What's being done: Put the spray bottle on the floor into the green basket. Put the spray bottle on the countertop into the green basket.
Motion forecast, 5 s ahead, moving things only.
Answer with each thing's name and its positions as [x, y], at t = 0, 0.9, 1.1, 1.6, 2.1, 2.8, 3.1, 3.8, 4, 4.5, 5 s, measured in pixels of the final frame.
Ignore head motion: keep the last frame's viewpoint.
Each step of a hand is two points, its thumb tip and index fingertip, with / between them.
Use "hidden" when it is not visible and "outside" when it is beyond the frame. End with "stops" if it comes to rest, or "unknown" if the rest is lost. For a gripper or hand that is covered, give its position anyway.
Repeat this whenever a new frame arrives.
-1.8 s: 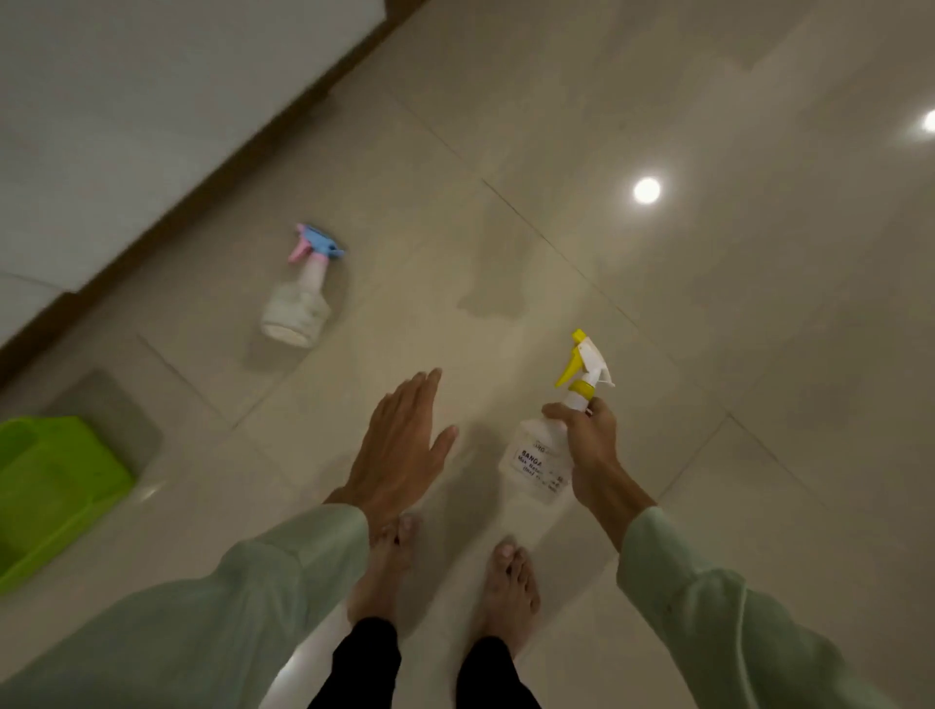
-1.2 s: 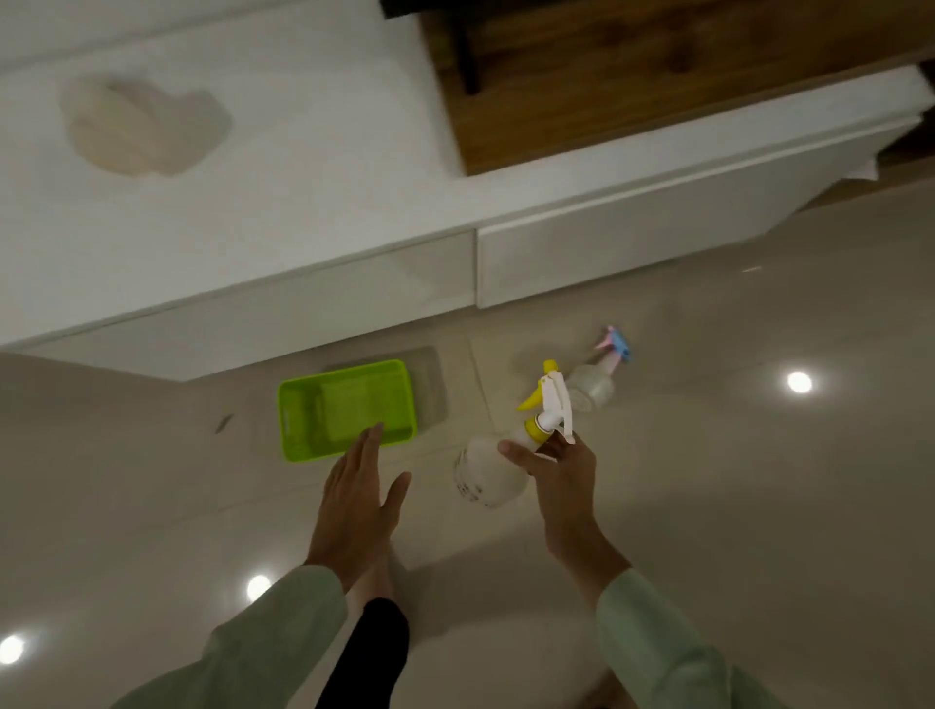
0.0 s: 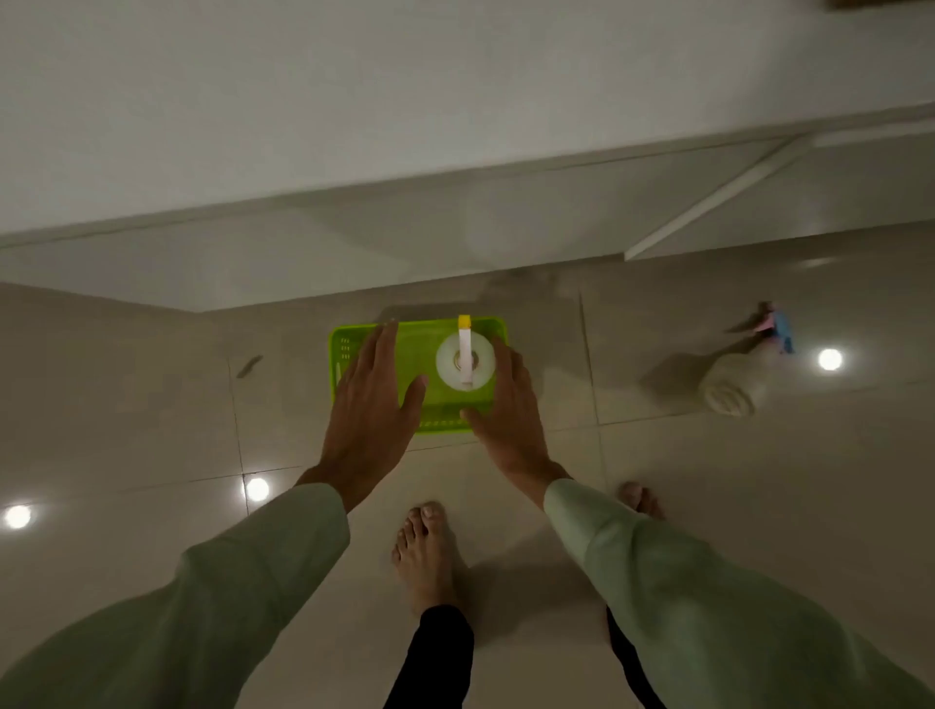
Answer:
spray bottle with blue and pink trigger: [745, 370] [746, 369] [742, 369] [758, 376] [381, 371] [368, 361] stops
spray bottle with red collar and white trigger: outside outside outside outside outside outside outside outside outside outside [247, 83]
left hand: [422, 375]/[391, 321] [741, 349]/[728, 306] [728, 351]/[713, 311] [651, 358]/[626, 297] [306, 378]/[286, 320] [316, 380]/[300, 336] [298, 387]/[283, 332] outside outside outside outside
right hand: [467, 405]/[493, 340] [760, 345]/[762, 353] [747, 349]/[743, 355] [763, 350]/[765, 329] [371, 374]/[399, 349] [374, 389]/[368, 363] [389, 411]/[388, 343] outside outside outside outside

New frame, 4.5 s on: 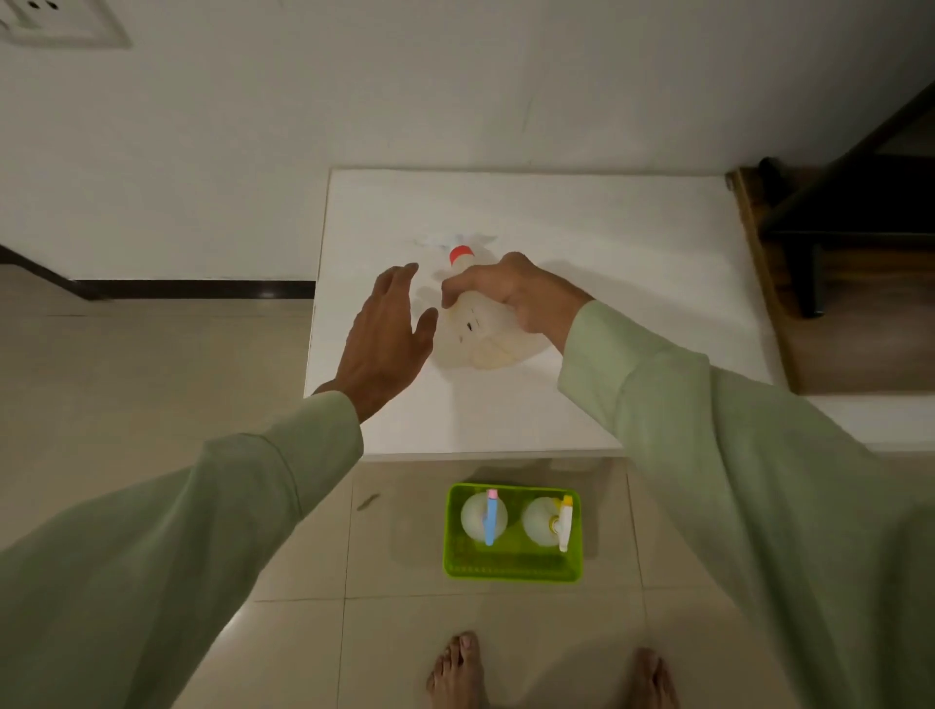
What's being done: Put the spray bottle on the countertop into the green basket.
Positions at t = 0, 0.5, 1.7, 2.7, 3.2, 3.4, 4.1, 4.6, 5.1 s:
spray bottle with red collar and white trigger: [475, 310] [578, 433] [522, 547] stops
left hand: [433, 310]/[413, 263] [490, 444]/[471, 390] [484, 546]/[478, 508] [482, 510]/[470, 526] [486, 510]/[477, 530] [489, 512]/[478, 534] [489, 521]/[471, 535] [488, 529]/[469, 515] [460, 545]/[434, 512]
right hand: [440, 297]/[468, 289] [558, 427]/[569, 398] [514, 555]/[523, 544] [552, 513]/[560, 511] [555, 516]/[560, 514] [546, 519]/[563, 504] [516, 550]/[524, 545] [513, 562]/[533, 543] [560, 557]/[571, 538]

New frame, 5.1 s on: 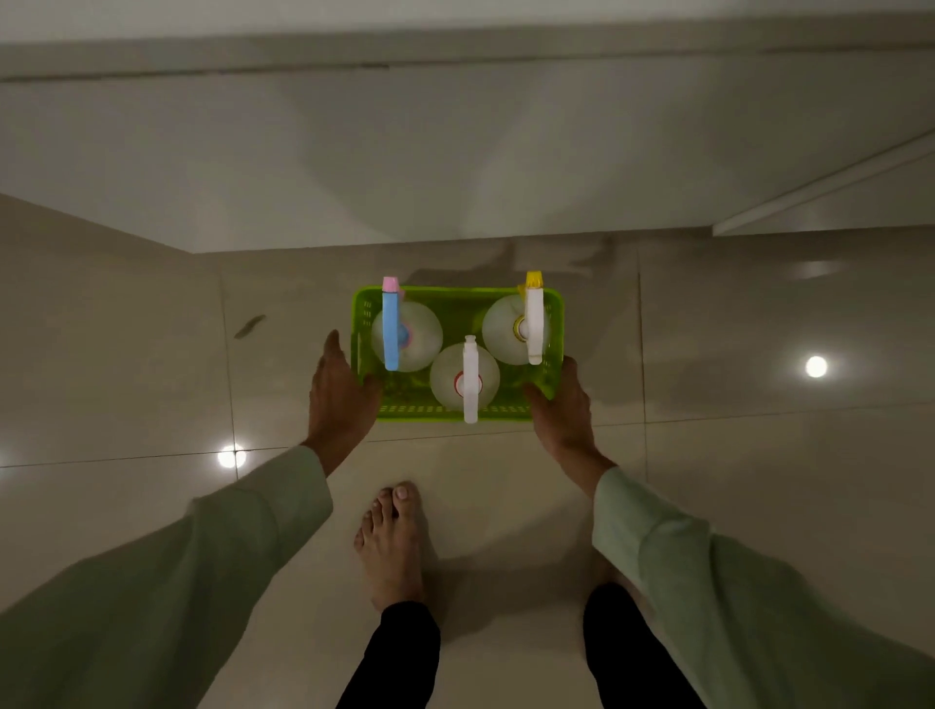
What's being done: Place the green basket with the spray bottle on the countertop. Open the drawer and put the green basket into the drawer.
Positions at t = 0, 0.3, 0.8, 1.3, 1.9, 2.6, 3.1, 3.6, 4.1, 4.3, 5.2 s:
spray bottle with yellow and white trigger: [520, 327] [527, 329] [798, 281] hidden outside outside stops
spray bottle with blue and pink trigger: [403, 333] [404, 339] [361, 335] hidden outside outside stops
spray bottle with red collar and white trigger: [466, 379] [471, 384] [602, 483] hidden outside outside stops
green plastic basket: [459, 354] [463, 358] [542, 387] outside outside outside stops
white drawer: [456, 151] [456, 151] [456, 151] [456, 151] [456, 151] [456, 151] [443, 182] [436, 212] [460, 402] [486, 558] outside
left hand: [375, 376]/[336, 331] [357, 382]/[362, 353] [215, 505]/[259, 382] unknown
right hand: [530, 388]/[549, 362] [568, 391]/[554, 370] [885, 474]/[840, 412] unknown

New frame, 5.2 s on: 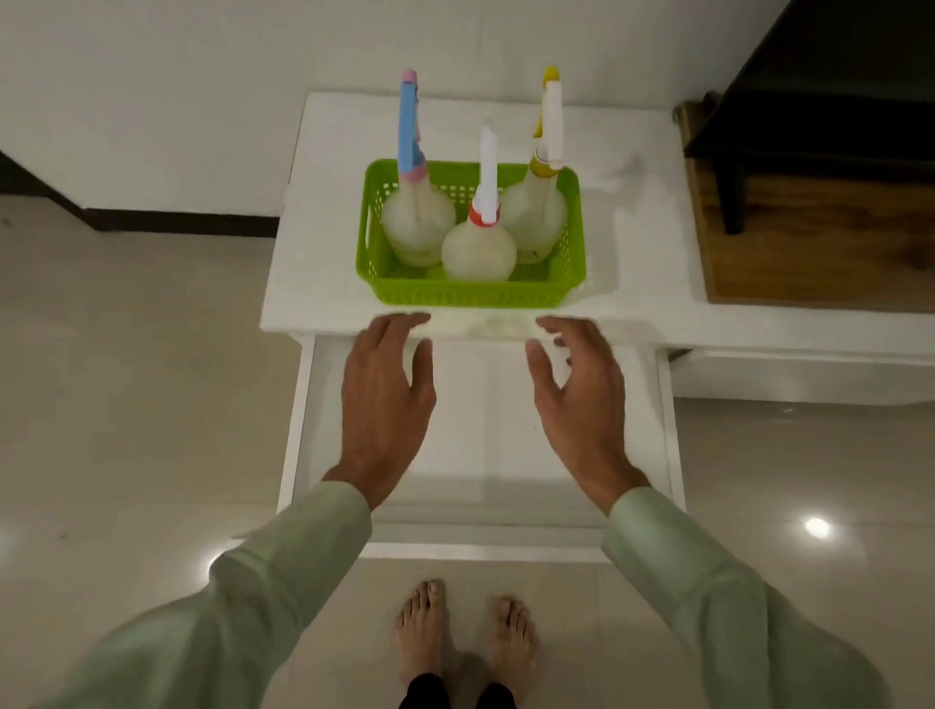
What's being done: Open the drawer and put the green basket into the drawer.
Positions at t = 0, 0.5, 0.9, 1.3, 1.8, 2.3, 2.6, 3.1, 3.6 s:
spray bottle with yellow and white trigger: [538, 197] [537, 197] [550, 236] [565, 393] [533, 428] [523, 436] [525, 440] [525, 440] [524, 381]
spray bottle with blue and pink trigger: [416, 202] [415, 208] [412, 249] [423, 400] [436, 426] [437, 440] [439, 441] [439, 441] [443, 383]
spray bottle with red collar and white trigger: [481, 237] [481, 247] [486, 295] [498, 458] [487, 468] [485, 476] [486, 478] [486, 478] [487, 414]
green plastic basket: [470, 234] [472, 243] [475, 285] [488, 434] [481, 450] [476, 458] [480, 461] [480, 461] [482, 399]
white drawer: [482, 550] [482, 550] [482, 550] [482, 550] [482, 550] [482, 550] [482, 550] [475, 548] [477, 461]
left hand: [423, 342]/[426, 316] [373, 244]/[369, 212] [356, 289]/[367, 258] [372, 432]/[374, 391] [393, 462]/[394, 424] [407, 476]/[400, 440] [416, 481]/[395, 434] [444, 564]/[450, 532] [447, 470]/[438, 413]
right hand: [535, 345]/[540, 323] [564, 250]/[564, 232] [588, 298]/[574, 278] [599, 442]/[588, 406] [568, 473]/[559, 445] [549, 464]/[550, 446] [546, 478]/[565, 462] [524, 561]/[508, 533] [534, 475]/[518, 412]

